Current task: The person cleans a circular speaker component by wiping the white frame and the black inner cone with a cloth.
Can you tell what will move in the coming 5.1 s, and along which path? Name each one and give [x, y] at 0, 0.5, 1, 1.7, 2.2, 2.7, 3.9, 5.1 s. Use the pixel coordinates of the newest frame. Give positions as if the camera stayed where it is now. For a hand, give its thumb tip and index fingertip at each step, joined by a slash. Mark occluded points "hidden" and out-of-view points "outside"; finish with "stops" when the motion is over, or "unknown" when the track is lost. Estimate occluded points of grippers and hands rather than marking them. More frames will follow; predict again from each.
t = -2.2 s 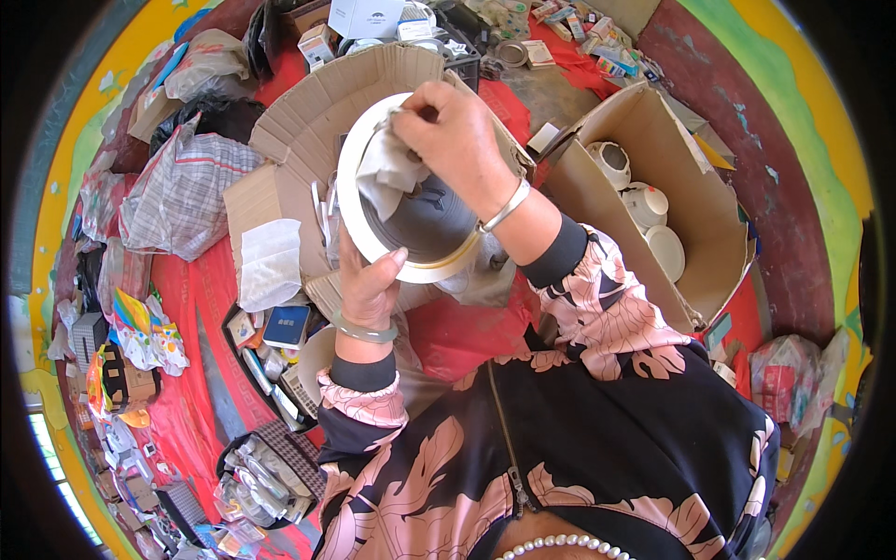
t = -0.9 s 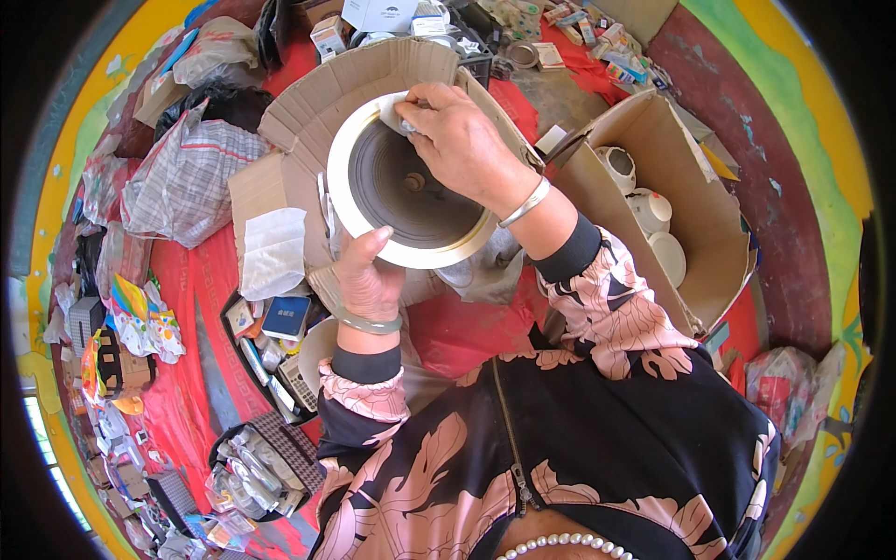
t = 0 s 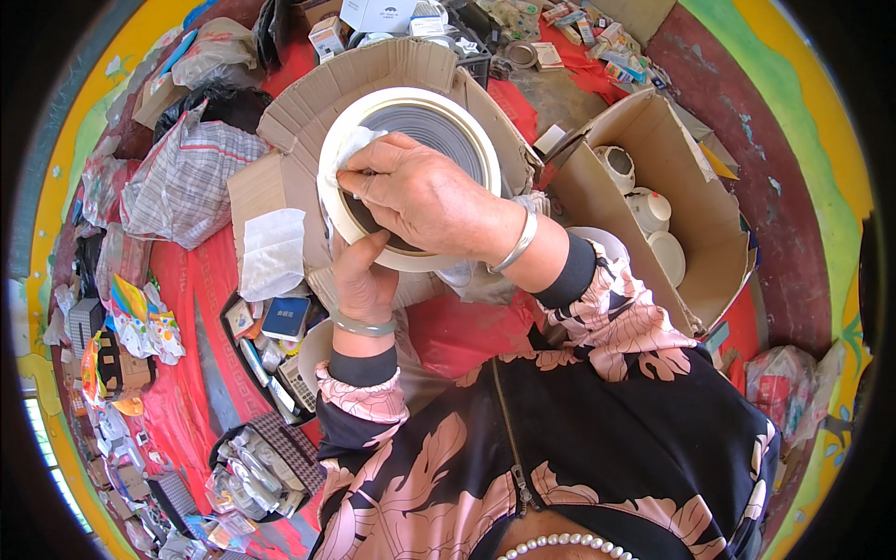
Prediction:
round speaker with white frame and black cone: [409, 179] [403, 177] [389, 175] [394, 175] [405, 177] [355, 174] [371, 178] [403, 180]
small white wiping cloth: [353, 148] [390, 112] [347, 190] [380, 112] [386, 122] [361, 227] [374, 218] [384, 165]
left hand: [378, 234]/[367, 178] [381, 233]/[366, 178] [332, 228]/[344, 182] [364, 227]/[355, 182] [370, 236]/[353, 179] [306, 234]/[317, 194] [330, 240]/[336, 197] [370, 235]/[357, 185]
right hand: [374, 197]/[343, 181] [411, 137]/[390, 108] [391, 235]/[349, 226] [421, 155]/[377, 123] [407, 180]/[357, 131] [429, 256]/[373, 249] [437, 226]/[380, 219] [402, 188]/[394, 184]

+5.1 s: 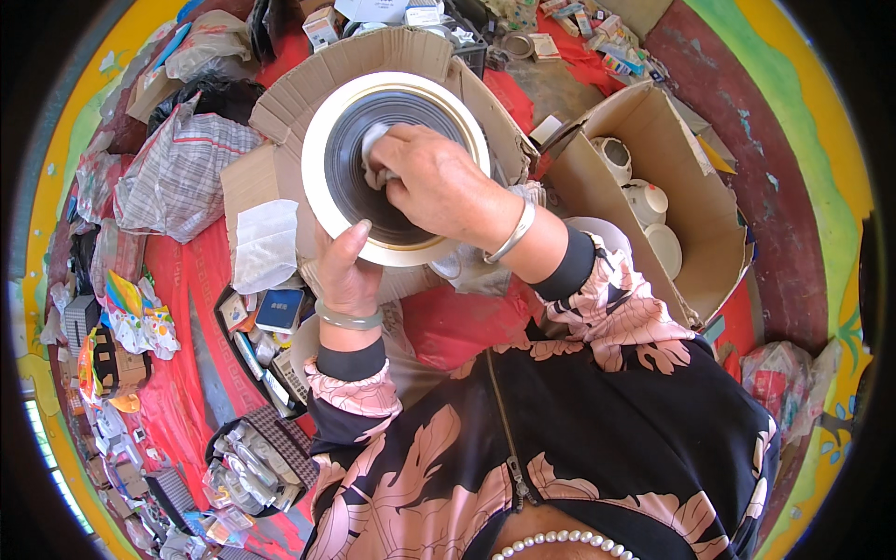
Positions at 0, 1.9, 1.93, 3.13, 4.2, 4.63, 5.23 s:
round speaker with white frame and black cone: [395, 169] [338, 162] [339, 163] [353, 156] [357, 157] [336, 160] [368, 160]
small white wiping cloth: [375, 154] [379, 181] [383, 187] [331, 208] [527, 50] [526, 112] [427, 108]
left hand: [361, 226]/[349, 174] [279, 261]/[295, 195] [277, 261]/[296, 196] [298, 254]/[324, 177] [298, 222]/[304, 176] [284, 232]/[287, 188] [320, 222]/[322, 176]
right hand: [394, 178]/[386, 173] [423, 242]/[380, 225] [420, 253]/[376, 240] [382, 242]/[344, 234] [565, 41]/[550, 25] [539, 65]/[530, 59] [450, 93]/[434, 86]

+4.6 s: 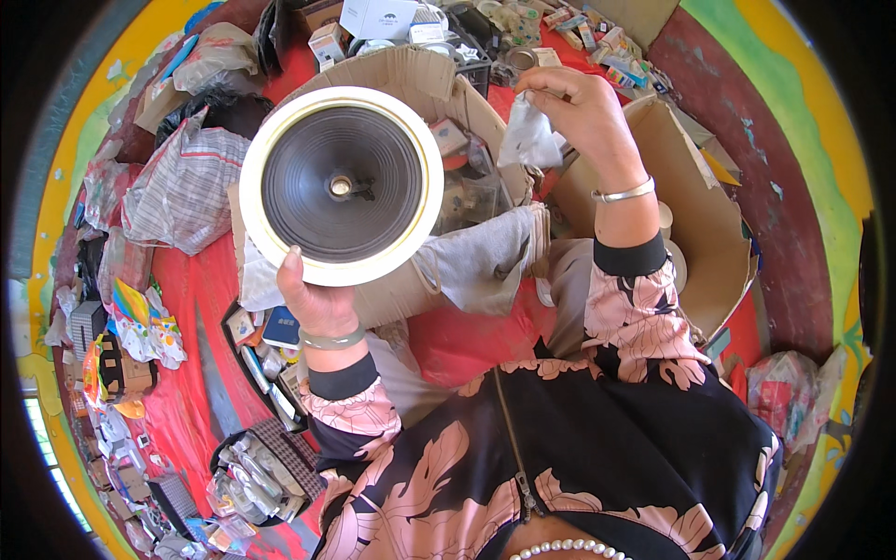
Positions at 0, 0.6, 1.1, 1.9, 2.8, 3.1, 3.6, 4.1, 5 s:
round speaker with white frame and black cone: [340, 185] [372, 185] [388, 190] [380, 187] [387, 191] [409, 198] [401, 191] [413, 194] [400, 193]
small white wiping cloth: [529, 136] [429, 135] [430, 115] [408, 114] [361, 166] [357, 176] [415, 149] [400, 133] [413, 134]
left hand: [289, 256]/[293, 211] [324, 246]/[327, 200] [367, 260]/[350, 199] [362, 250]/[338, 196] [340, 252]/[336, 195] [372, 261]/[361, 200] [380, 248]/[360, 194] [402, 261]/[374, 197] [370, 254]/[356, 199]
right hand: [542, 87]/[533, 81] [452, 119]/[436, 112] [395, 172]/[382, 129] [407, 171]/[403, 133] [369, 233]/[347, 202] [383, 198]/[361, 185] [436, 144]/[433, 136] [417, 148]/[409, 133] [437, 144]/[421, 134]

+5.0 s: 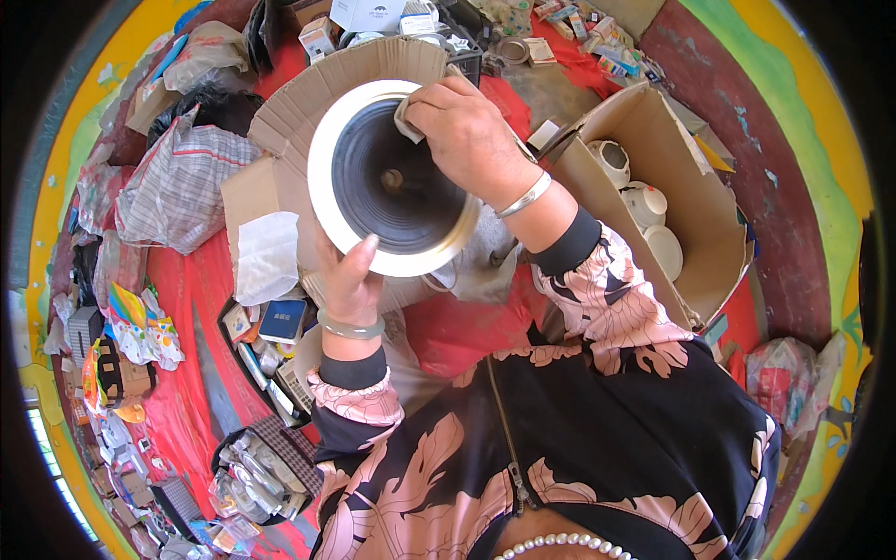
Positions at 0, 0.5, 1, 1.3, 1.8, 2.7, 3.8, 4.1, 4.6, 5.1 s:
round speaker with white frame and black cone: [395, 179] [357, 171] [362, 171] [369, 173] [408, 176] [378, 175] [435, 190] [430, 195] [432, 194] [389, 174]
small white wiping cloth: [407, 120] [418, 254] [381, 263] [421, 242] [397, 186] [503, 119] [376, 192] [397, 152] [397, 153] [404, 263]
left hand: [366, 240]/[351, 187] [308, 234]/[321, 189] [306, 249]/[331, 192] [310, 248]/[328, 188] [409, 246]/[363, 176] [294, 234]/[316, 185] [401, 243]/[382, 187] [403, 251]/[388, 193] [398, 245]/[388, 188] [318, 257]/[341, 188]
right hand: [432, 130]/[415, 120] [422, 220]/[408, 224] [378, 236]/[361, 237] [431, 222]/[414, 228] [394, 141]/[381, 134] [512, 76]/[493, 30] [379, 179]/[372, 163] [411, 119]/[409, 106] [403, 131]/[392, 112] [429, 241]/[402, 252]

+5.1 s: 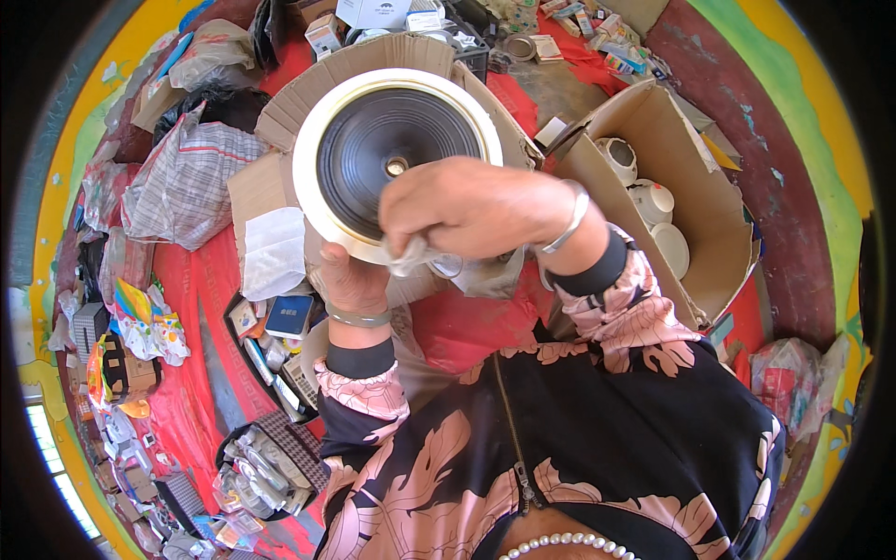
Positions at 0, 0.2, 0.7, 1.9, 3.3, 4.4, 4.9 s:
round speaker with white frame and black cone: [396, 168] [379, 167] [434, 177] [436, 180] [418, 175] [392, 171] [430, 185]
small white wiping cloth: [412, 256] [463, 179] [386, 207] [403, 203] [450, 105] [459, 77] [411, 123]
left hand: [325, 251]/[348, 182] [309, 238]/[327, 181] [400, 231]/[381, 174] [411, 256]/[380, 182] [419, 257]/[376, 179] [329, 224]/[337, 183] [387, 243]/[382, 181]
right hand: [436, 234]/[410, 246] [471, 161]/[442, 151] [384, 179]/[380, 163] [385, 167]/[393, 173] [439, 97]/[425, 116] [493, 86]/[473, 43] [415, 119]/[426, 105]

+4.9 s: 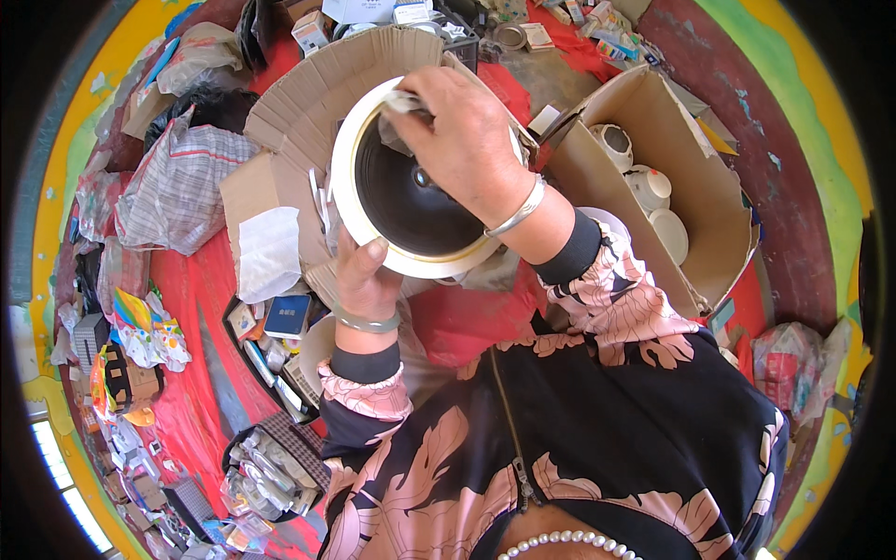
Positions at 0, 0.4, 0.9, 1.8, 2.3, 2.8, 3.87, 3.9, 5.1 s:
round speaker with white frame and black cone: [423, 178] [395, 167] [381, 164] [330, 158] [322, 169] [368, 175] [397, 149] [395, 150] [455, 184]
small white wiping cloth: [400, 115] [366, 192] [454, 94] [358, 206] [371, 173] [432, 83] [516, 181] [514, 183] [410, 118]
left hand: [380, 240]/[374, 176] [324, 244]/[345, 181] [332, 230]/[333, 181] [277, 246]/[306, 190] [256, 246]/[268, 191] [289, 244]/[308, 198] [302, 231]/[345, 176] [307, 233]/[347, 176] [442, 236]/[423, 175]
right hand: [404, 111]/[415, 96] [391, 231]/[369, 233] [495, 96]/[474, 91] [374, 265]/[328, 254] [418, 255]/[373, 240] [484, 117]/[445, 94] [474, 121]/[457, 128] [470, 120]/[454, 127] [436, 113]/[425, 95]

